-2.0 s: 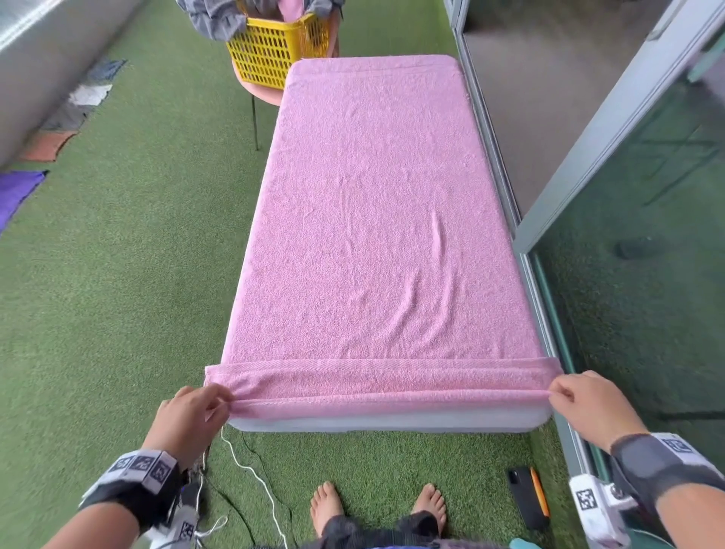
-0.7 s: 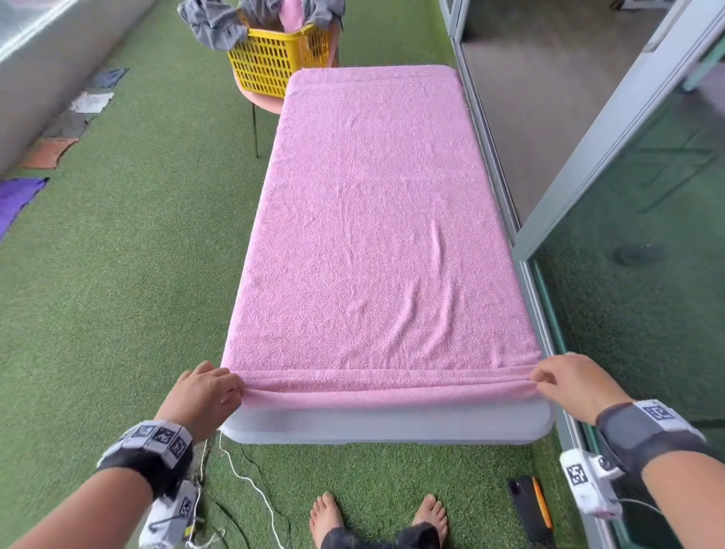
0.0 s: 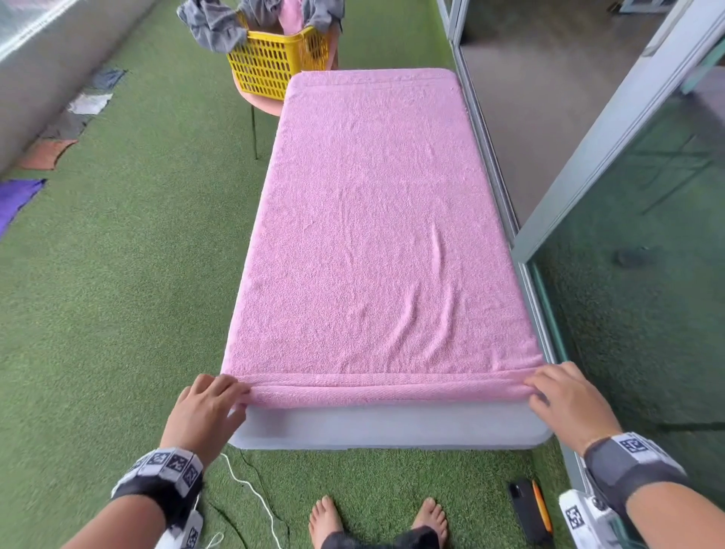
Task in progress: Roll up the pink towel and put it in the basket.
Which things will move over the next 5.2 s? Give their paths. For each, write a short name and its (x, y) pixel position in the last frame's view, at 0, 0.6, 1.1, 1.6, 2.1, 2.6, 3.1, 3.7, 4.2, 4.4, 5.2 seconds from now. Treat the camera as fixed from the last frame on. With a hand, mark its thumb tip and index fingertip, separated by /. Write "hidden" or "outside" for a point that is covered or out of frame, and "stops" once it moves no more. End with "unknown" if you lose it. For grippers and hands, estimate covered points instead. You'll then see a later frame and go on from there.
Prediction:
pink towel: (379, 238) (378, 234) (378, 233) (378, 237) (379, 236) (377, 238) (377, 242) (378, 242) (378, 249) (378, 246) (378, 255)
left hand: (243, 420)/(247, 397) (253, 379)/(250, 376) (248, 401)/(253, 381) (247, 388)/(244, 403) (250, 392)/(251, 391) (250, 409)/(250, 398) (254, 392)/(247, 393) (248, 418)/(252, 400) (249, 402)/(245, 408) (247, 390)/(250, 387) (250, 405)/(244, 415)
right hand: (536, 403)/(530, 393) (531, 372)/(528, 376) (526, 386)/(519, 379) (523, 383)/(548, 397) (521, 383)/(510, 382) (520, 402)/(518, 402) (517, 381)/(524, 393) (520, 414)/(511, 398) (506, 383)/(506, 401) (516, 382)/(508, 384) (511, 392)/(511, 407)

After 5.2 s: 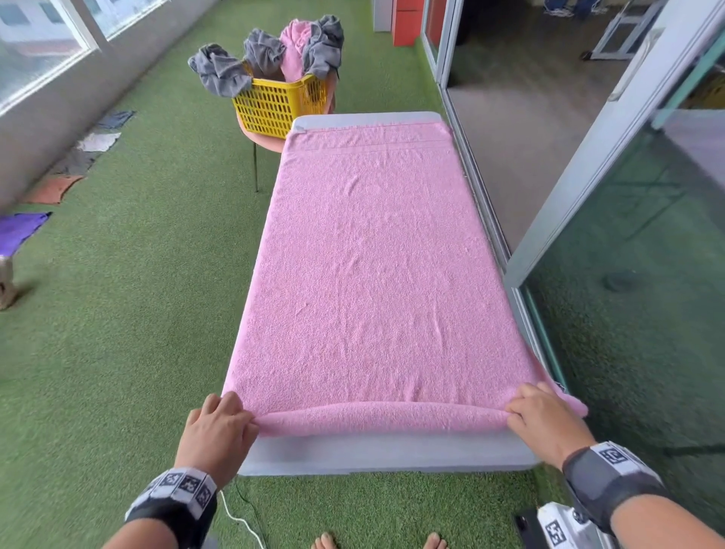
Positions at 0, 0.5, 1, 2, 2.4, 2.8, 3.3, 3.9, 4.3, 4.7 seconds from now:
pink towel: (376, 281) (377, 279) (377, 286) (377, 290) (377, 286) (376, 285) (377, 294) stops
left hand: (253, 430)/(247, 440) (253, 420)/(259, 416) (250, 435)/(245, 447) (258, 450)/(255, 444) (260, 412)/(261, 403) (259, 444)/(262, 417) (263, 421)/(259, 413) (264, 450)/(266, 435) (268, 414)/(256, 425) (257, 415)/(270, 407)
right hand: (507, 412)/(508, 427) (529, 412)/(510, 402) (513, 424)/(512, 436) (508, 418)/(523, 439) (509, 397)/(508, 406) (506, 417)/(492, 408) (500, 404)/(504, 412) (504, 424)/(510, 434) (500, 406)/(503, 418) (508, 406)/(496, 405)

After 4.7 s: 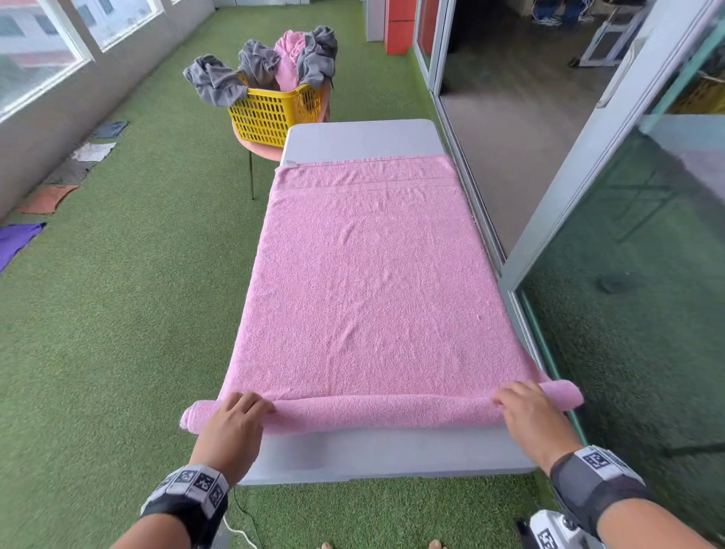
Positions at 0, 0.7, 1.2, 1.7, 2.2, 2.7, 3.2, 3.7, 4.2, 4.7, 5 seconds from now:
pink towel: (374, 300) (374, 313) (374, 306) (374, 319) (374, 313) (375, 326) (373, 319) (375, 326) (374, 330) (373, 326) (375, 349)
left hand: (256, 423)/(269, 415) (266, 430)/(252, 448) (268, 431)/(273, 414) (269, 430)/(255, 442) (272, 436)/(274, 417) (271, 430)/(258, 451) (273, 409)/(268, 414) (273, 429)/(270, 437) (275, 421)/(273, 415) (275, 443)/(277, 420) (270, 432)/(267, 453)
right hand: (506, 409)/(494, 409) (497, 416)/(510, 438) (500, 418)/(482, 396) (491, 408)/(502, 430) (493, 428)/(478, 403) (488, 424)/(506, 442) (483, 397)/(482, 405) (485, 417)/(493, 430) (482, 403)/(484, 412) (485, 413)/(480, 412) (481, 422)/(498, 440)

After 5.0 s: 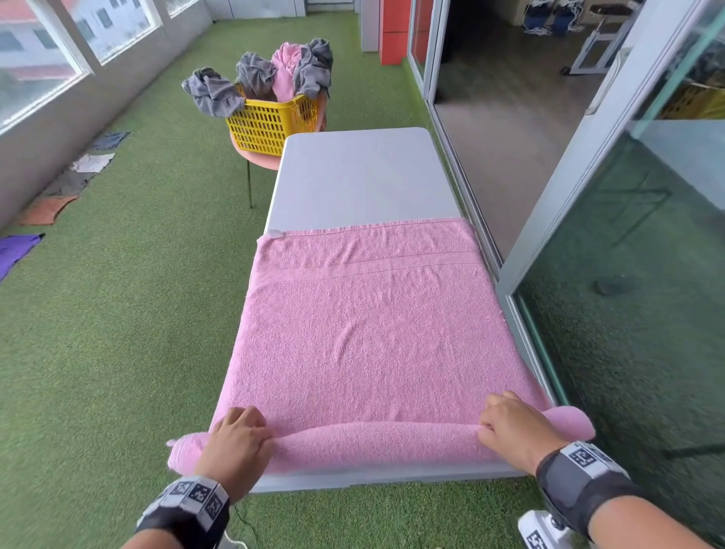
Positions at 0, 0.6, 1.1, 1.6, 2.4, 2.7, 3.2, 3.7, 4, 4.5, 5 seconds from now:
pink towel: (374, 353) (372, 346) (374, 348) (371, 350) (375, 362) (373, 355) (374, 352) (375, 371) (374, 365) (376, 365) (375, 379)
left hand: (270, 438)/(267, 459) (276, 426)/(278, 427) (271, 446)/(272, 447) (270, 440)/(271, 419) (274, 430)/(271, 445) (273, 414)/(272, 413) (277, 446)/(278, 419) (279, 426)/(266, 441) (275, 415)/(273, 414) (277, 443)/(276, 426) (272, 424)/(260, 440)
right hand: (480, 425)/(496, 442) (484, 418)/(476, 413) (485, 427)/(494, 436) (477, 401)/(480, 406) (484, 421)/(501, 435) (484, 401)/(477, 405) (477, 418)/(465, 399) (469, 408)/(476, 419) (478, 397)/(476, 395) (480, 417)/(472, 410) (472, 401)/(480, 415)

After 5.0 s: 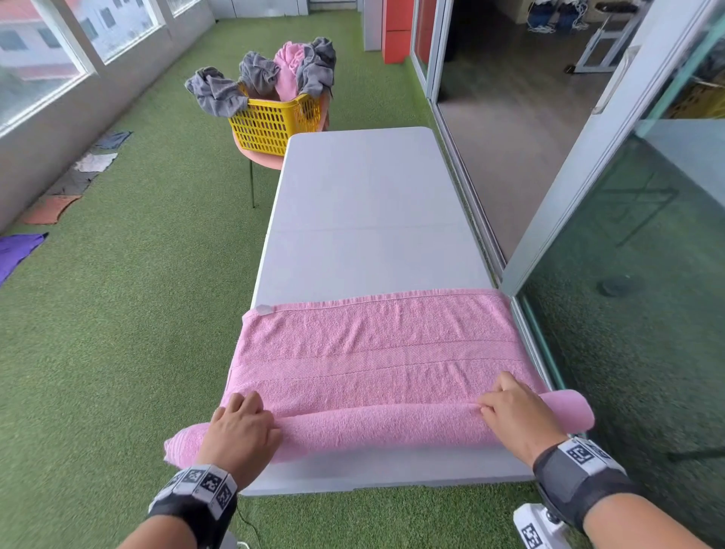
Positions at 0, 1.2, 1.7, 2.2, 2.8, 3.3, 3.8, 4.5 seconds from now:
pink towel: (378, 383) (379, 396) (378, 388) (379, 411) (380, 401) (382, 407) (382, 416) (382, 393)
left hand: (275, 427)/(262, 444) (277, 423)/(271, 435) (282, 436)/(284, 411) (283, 429)/(270, 448) (299, 437)/(291, 413) (285, 444)/(284, 428) (285, 415)/(278, 413) (277, 401)/(286, 371)
right hand: (476, 406)/(485, 420) (482, 406)/(483, 418) (484, 428)/(471, 394) (484, 420)/(493, 432) (485, 412)/(473, 396) (479, 421)/(481, 418) (478, 397)/(487, 408) (492, 406)/(484, 375)

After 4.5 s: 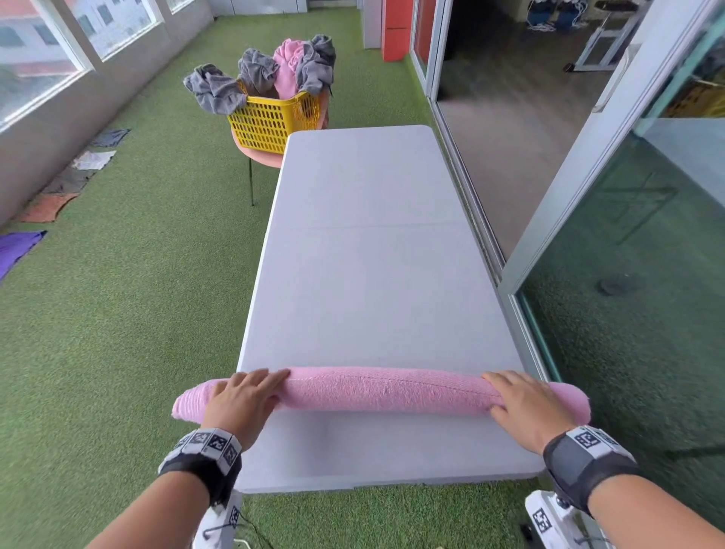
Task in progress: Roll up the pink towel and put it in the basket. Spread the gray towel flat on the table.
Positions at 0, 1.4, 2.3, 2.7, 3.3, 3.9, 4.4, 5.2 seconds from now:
pink towel: (382, 391) (334, 432) outside outside (77, 179) (151, 95) (223, 49) (272, 97)
left hand: (277, 399)/(286, 369) (271, 469)/(270, 394) outside outside (73, 209)/(82, 172) (151, 119)/(169, 98) (221, 69)/(236, 56) (263, 104)/(278, 98)
right hand: (492, 404)/(483, 373) (367, 450)/(356, 386) (4, 456)/outside outside (103, 199)/(101, 171) (167, 117)/(179, 100) (236, 70)/(245, 58) (272, 108)/(285, 105)

